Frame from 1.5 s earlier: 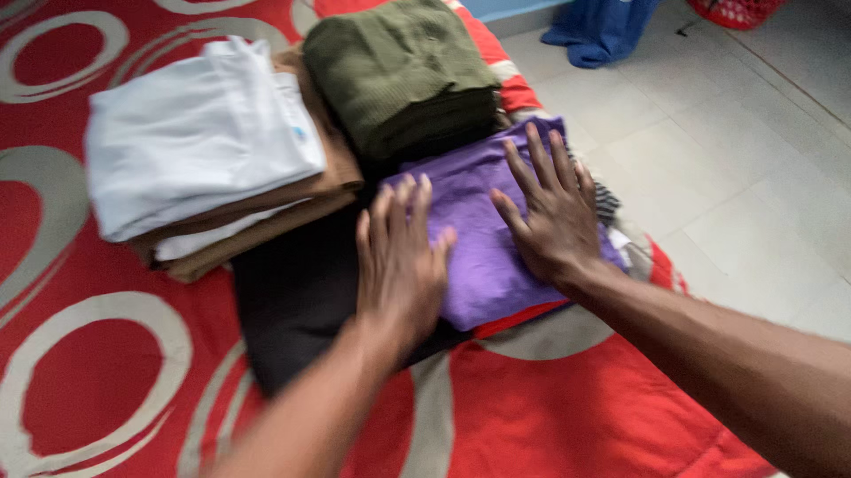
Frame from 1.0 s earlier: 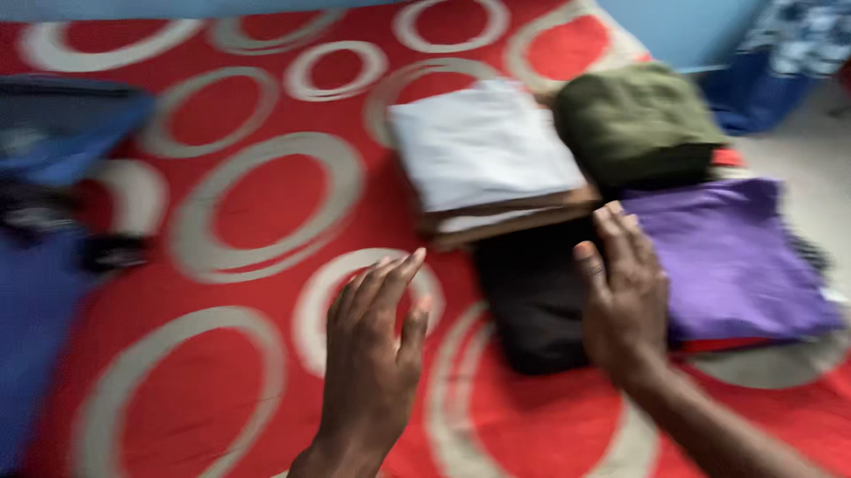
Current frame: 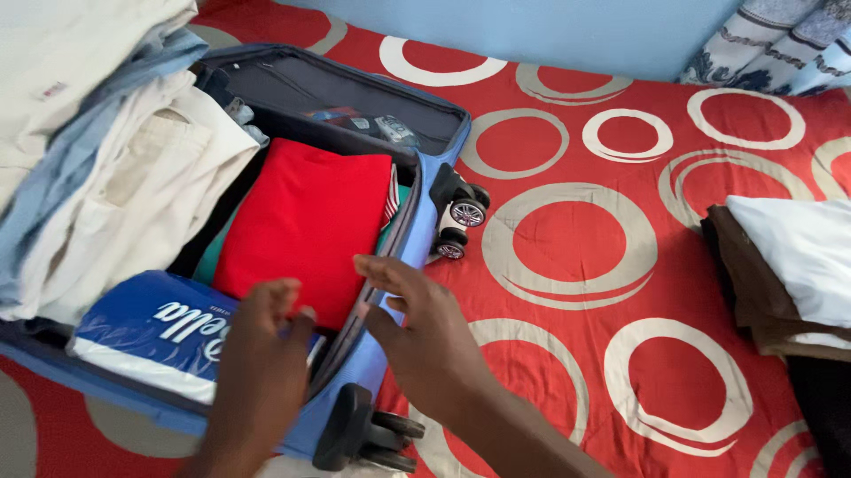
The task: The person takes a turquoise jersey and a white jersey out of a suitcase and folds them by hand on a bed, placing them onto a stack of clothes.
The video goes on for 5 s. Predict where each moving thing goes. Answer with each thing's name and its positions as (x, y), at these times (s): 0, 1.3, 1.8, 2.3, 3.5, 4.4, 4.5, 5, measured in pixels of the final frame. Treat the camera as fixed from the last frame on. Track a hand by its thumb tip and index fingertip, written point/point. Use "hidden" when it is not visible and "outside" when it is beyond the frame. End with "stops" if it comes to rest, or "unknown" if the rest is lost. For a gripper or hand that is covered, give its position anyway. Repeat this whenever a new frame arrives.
red folded jersey: (308, 223) (307, 209) (509, 203) (691, 340) (730, 432) outside outside outside
left hand: (308, 308)/(291, 284) (306, 167)/(327, 184) (475, 142)/(508, 150) (638, 299)/(645, 302) outside outside outside outside
right hand: (362, 304)/(363, 258) (308, 215)/(330, 199) (562, 185)/(508, 208) (724, 328)/(678, 337) outside/(749, 470) outside outside outside

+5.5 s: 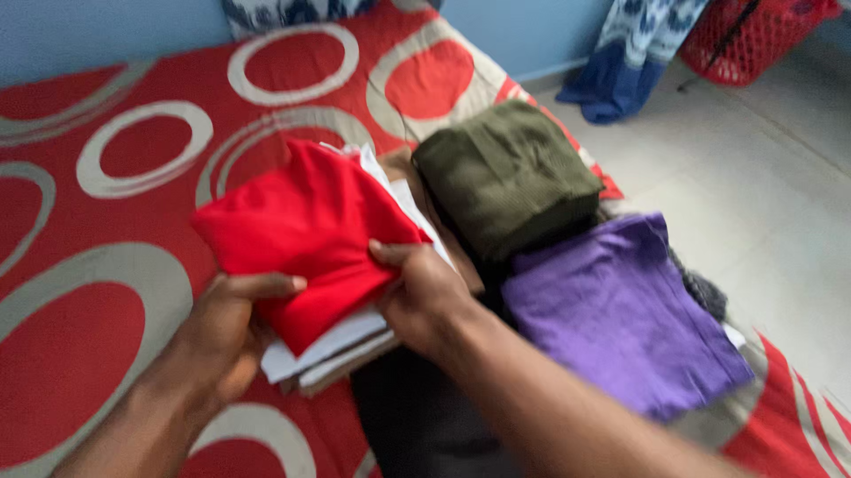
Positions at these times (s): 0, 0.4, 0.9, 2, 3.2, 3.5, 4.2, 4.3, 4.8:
red folded jersey: (312, 236) (291, 249) (306, 243) (328, 252) (351, 238) stops
left hand: (298, 281)/(303, 270) (234, 266)/(249, 271) (278, 259)/(200, 223) (316, 261)/(231, 239) unknown
right hand: (375, 242)/(358, 237) (371, 284)/(381, 249) (344, 238)/(364, 178) (333, 243)/(362, 185) unknown

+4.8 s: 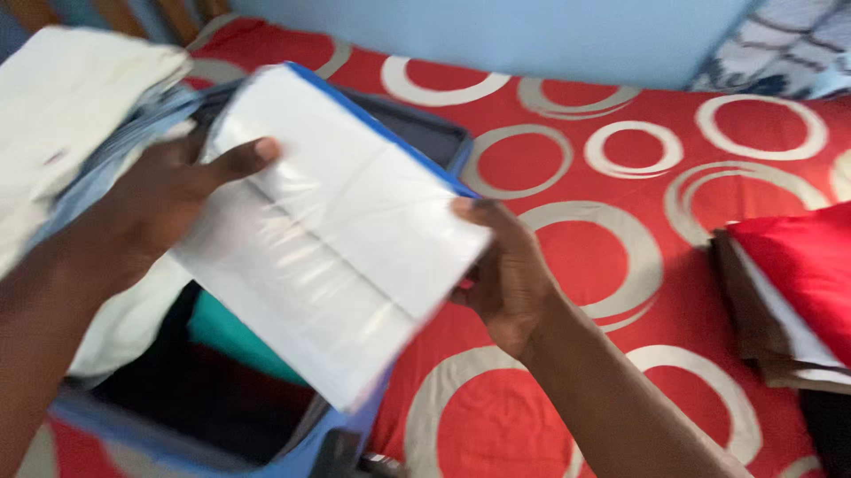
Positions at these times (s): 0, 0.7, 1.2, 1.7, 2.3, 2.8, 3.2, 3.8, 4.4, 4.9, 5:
blue and white Bella toilet paper pack: (332, 232) (626, 234) (663, 297) (654, 267) (639, 219) (637, 227) stops
turquoise jersey: (239, 339) (239, 339) (239, 339) (239, 339) (239, 339) (239, 339) (239, 339) (239, 339) (307, 263) (431, 187) (496, 216)
left hand: (277, 155)/(248, 159) (502, 157)/(533, 183) (567, 279)/(543, 288) (556, 281)/(546, 250) (585, 261)/(561, 231) (460, 251)/(454, 237) (258, 319)/(252, 312) (296, 397)/(304, 350) (303, 304)/(301, 308) (482, 238)/(463, 229) (529, 250)/(512, 240)
right hand: (462, 204)/(434, 209) (790, 218)/(735, 206) (744, 276)/(760, 258) (697, 266)/(690, 252) (651, 275)/(678, 228) (513, 282)/(520, 249) (370, 284)/(363, 254) (302, 341)/(304, 285) (304, 366)/(292, 286) (454, 240)/(417, 238) (483, 248)/(447, 234)

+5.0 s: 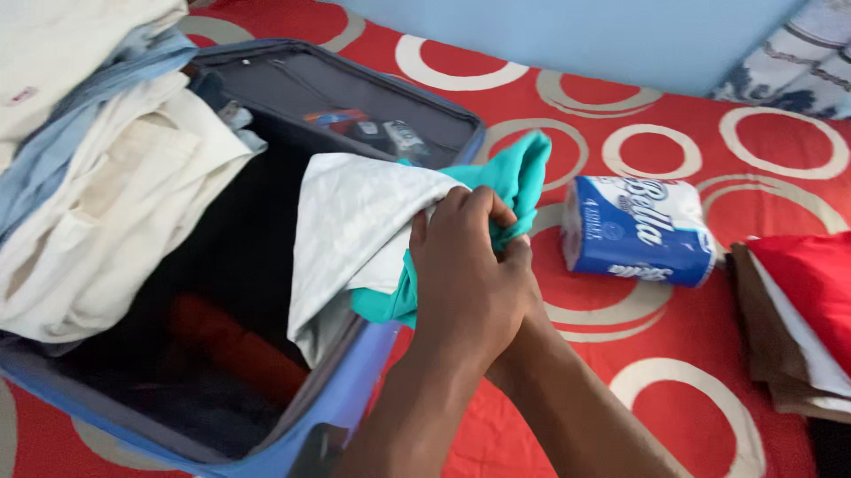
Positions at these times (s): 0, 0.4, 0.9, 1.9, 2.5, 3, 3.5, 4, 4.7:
turquoise jersey: (489, 193) (633, 227) outside (618, 257) (467, 244) (469, 253) (485, 265) (477, 271) (508, 278)
white jersey: (356, 232) (409, 232) (605, 225) (646, 303) stops
black garment with striped trim: (242, 246) (242, 246) (242, 246) (242, 246) (242, 246) (242, 246) (242, 246) (285, 232) (331, 147)
left hand: (524, 239)/(505, 226) (712, 303)/(683, 270) outside (357, 261)/(341, 245) (316, 309)/(287, 337) (312, 294)/(323, 315) (300, 294)/(248, 329) (321, 255)/(299, 290) (407, 224)/(375, 191)
right hand: (472, 235)/(432, 218) (610, 266)/(598, 234) outside (736, 213)/(660, 220) (530, 199)/(480, 214) (530, 204)/(486, 223) (555, 219)/(507, 233) (551, 222)/(500, 240) (592, 230)/(530, 237)

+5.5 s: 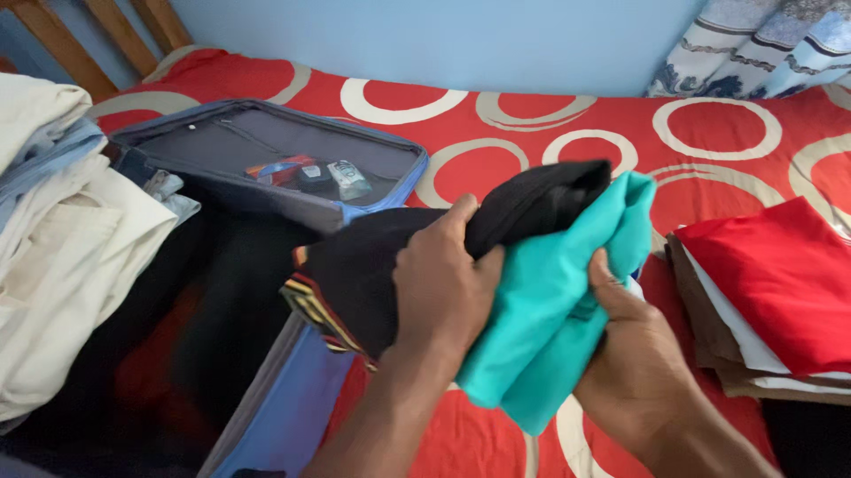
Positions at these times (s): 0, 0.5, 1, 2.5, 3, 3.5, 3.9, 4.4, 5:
turquoise jersey: (552, 303) (620, 290) (600, 308) (464, 315) (498, 322) (484, 320) (461, 325) (479, 330) (690, 354)
black garment with striped trim: (412, 259) (556, 247) (415, 238) stops
plain black garment: (246, 312) (246, 312) (246, 312) (211, 186) (193, 189) (165, 211) (174, 214) (169, 277) (169, 277)
left hand: (497, 249)/(465, 199) (516, 228)/(502, 218) (299, 232)/(299, 228) (150, 188)/(181, 175) (150, 229)/(175, 203) (114, 263)/(136, 221) (134, 269)/(189, 232) (239, 266)/(325, 265) (638, 315)/(680, 323)
right hand: (599, 245)/(552, 248) (689, 246)/(630, 248) (679, 270)/(611, 265) (531, 266)/(483, 261) (564, 272)/(515, 281) (545, 282)/(511, 296) (522, 292)/(489, 299) (547, 289)/(494, 289) (755, 319)/(676, 306)

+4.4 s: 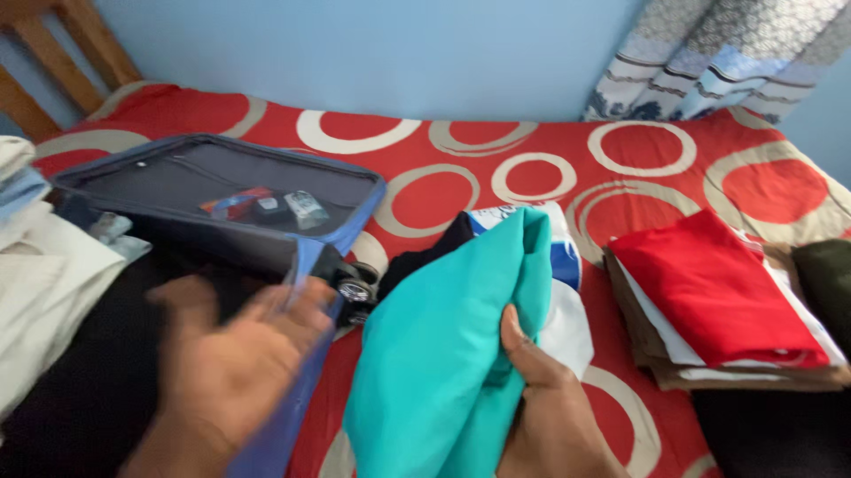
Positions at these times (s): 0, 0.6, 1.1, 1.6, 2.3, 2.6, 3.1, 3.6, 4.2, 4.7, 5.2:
turquoise jersey: (445, 348) (630, 359) hidden hidden hidden hidden hidden hidden hidden hidden hidden
left hand: (204, 301)/(293, 293) (583, 326)/(623, 330) unknown
right hand: (505, 305)/(458, 307) (677, 324)/(616, 315) unknown

